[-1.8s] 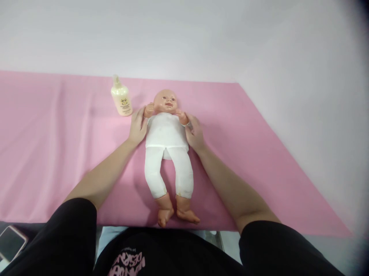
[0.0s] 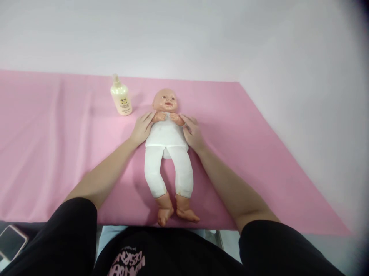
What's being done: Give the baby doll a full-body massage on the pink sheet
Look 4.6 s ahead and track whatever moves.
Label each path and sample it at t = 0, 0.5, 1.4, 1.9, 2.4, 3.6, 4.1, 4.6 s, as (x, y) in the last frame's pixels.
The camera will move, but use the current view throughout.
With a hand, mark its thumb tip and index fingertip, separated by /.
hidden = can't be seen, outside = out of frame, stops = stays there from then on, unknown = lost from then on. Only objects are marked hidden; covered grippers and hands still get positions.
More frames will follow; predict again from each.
left hand: (154, 122)/(157, 112) (132, 112)/(128, 103) (154, 122)/(157, 113) (128, 111)/(126, 105) (125, 111)/(124, 105) (121, 113)/(124, 109) (156, 121)/(153, 113) (123, 112)/(126, 106)
right hand: (183, 125)/(178, 116) (198, 118)/(202, 104) (180, 125)/(178, 115) (198, 118)/(203, 106) unknown

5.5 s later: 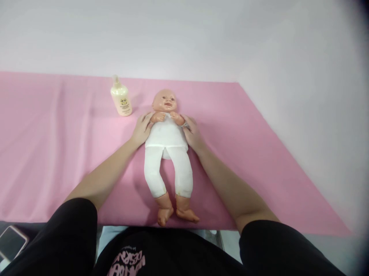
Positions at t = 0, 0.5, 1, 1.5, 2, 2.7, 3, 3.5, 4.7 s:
left hand: (154, 122)/(154, 113) (124, 113)/(132, 108) (138, 115)/(135, 104) (153, 120)/(151, 109) (126, 113)/(124, 108) (154, 122)/(154, 113) (140, 114)/(134, 106) (124, 116)/(123, 111) (127, 111)/(120, 107)
right hand: (183, 126)/(179, 115) (202, 120)/(209, 109) (198, 119)/(205, 106) (183, 123)/(183, 112) (202, 118)/(206, 109) (184, 127)/(180, 117) (194, 121)/(196, 110) (204, 122)/(211, 111) (207, 118)/(217, 105)

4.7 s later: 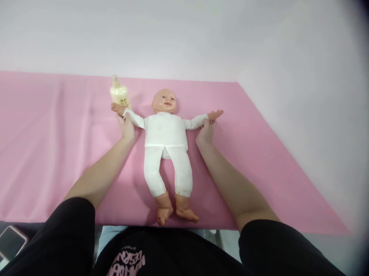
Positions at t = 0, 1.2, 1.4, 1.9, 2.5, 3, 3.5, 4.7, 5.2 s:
left hand: (126, 111)/(120, 106) (125, 110)/(117, 104) (136, 111)/(130, 101) (152, 121)/(150, 108) (141, 114)/(136, 101) (154, 124)/(158, 115) (131, 111)/(118, 99) (131, 111)/(119, 99) (153, 123)/(161, 117)
right hand: (206, 117)/(216, 105) (204, 120)/(216, 110) (193, 120)/(203, 105) (185, 123)/(189, 108) (194, 118)/(202, 104) (181, 125)/(178, 114) (204, 116)/(218, 105) (204, 118)/(223, 107) (181, 126)/(171, 119)

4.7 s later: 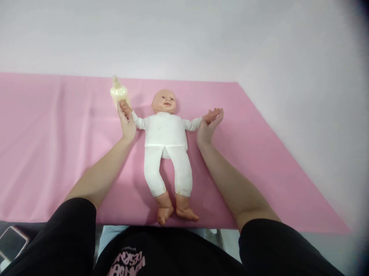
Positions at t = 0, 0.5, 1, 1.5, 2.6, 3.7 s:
left hand: (131, 112)/(119, 99) (153, 124)/(161, 117) (131, 113)/(121, 100) (127, 112)/(114, 102) (147, 107)/(148, 103) (143, 99)/(144, 95)
right hand: (204, 118)/(223, 107) (181, 126)/(171, 119) (197, 119)/(207, 104) (203, 118)/(220, 107) unknown

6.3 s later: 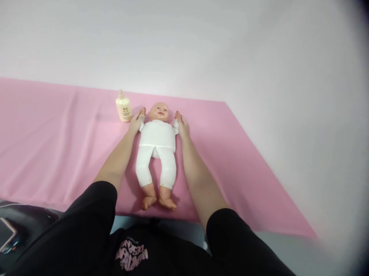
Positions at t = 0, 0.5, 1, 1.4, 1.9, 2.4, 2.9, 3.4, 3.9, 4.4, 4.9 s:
left hand: (143, 114)/(141, 110) (142, 114)/(140, 110) (143, 115)/(142, 112) (145, 116)/(143, 112) (143, 132)/(148, 126) unknown

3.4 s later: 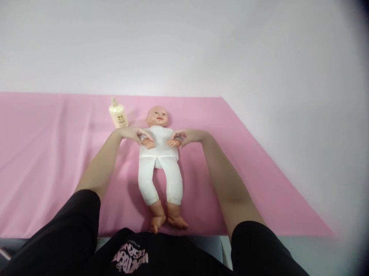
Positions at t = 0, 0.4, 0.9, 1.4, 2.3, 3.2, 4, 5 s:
left hand: (145, 137)/(148, 134) (140, 120)/(138, 118) (142, 138)/(147, 128) (145, 123)/(145, 115) (147, 132)/(149, 124) (144, 123)/(139, 114) (156, 128)/(153, 117) (161, 138)/(160, 137)
right hand: (178, 147)/(171, 140) (176, 119)/(177, 118) (180, 144)/(173, 135) (176, 124)/(178, 119) (177, 134)/(172, 119) unknown

